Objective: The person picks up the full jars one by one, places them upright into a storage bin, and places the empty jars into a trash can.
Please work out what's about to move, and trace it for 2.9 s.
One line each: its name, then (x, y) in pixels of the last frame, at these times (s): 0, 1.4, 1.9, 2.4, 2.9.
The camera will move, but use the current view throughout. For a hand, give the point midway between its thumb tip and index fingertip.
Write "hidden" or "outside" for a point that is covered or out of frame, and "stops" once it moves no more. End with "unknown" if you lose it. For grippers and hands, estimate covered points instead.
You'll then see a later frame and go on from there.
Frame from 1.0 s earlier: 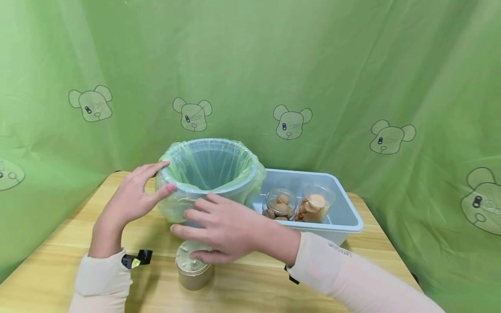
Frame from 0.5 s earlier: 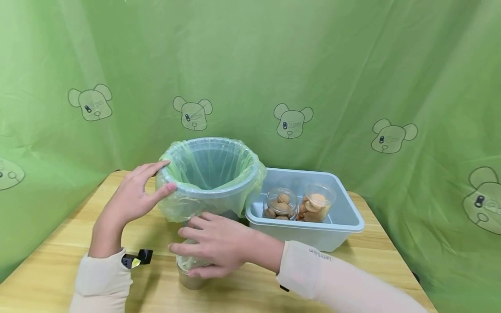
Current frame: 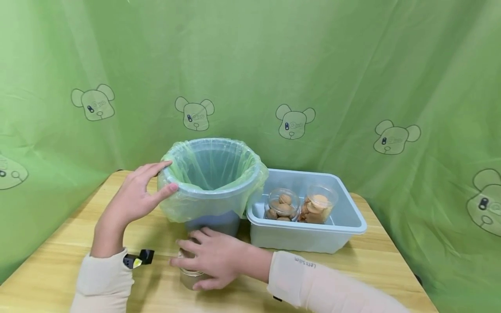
empty clear jar with gold lid: (196, 266) (195, 266) (188, 268) (179, 258) (179, 224)
right hand: (194, 273) (199, 273) (190, 275) (183, 273) (179, 237)

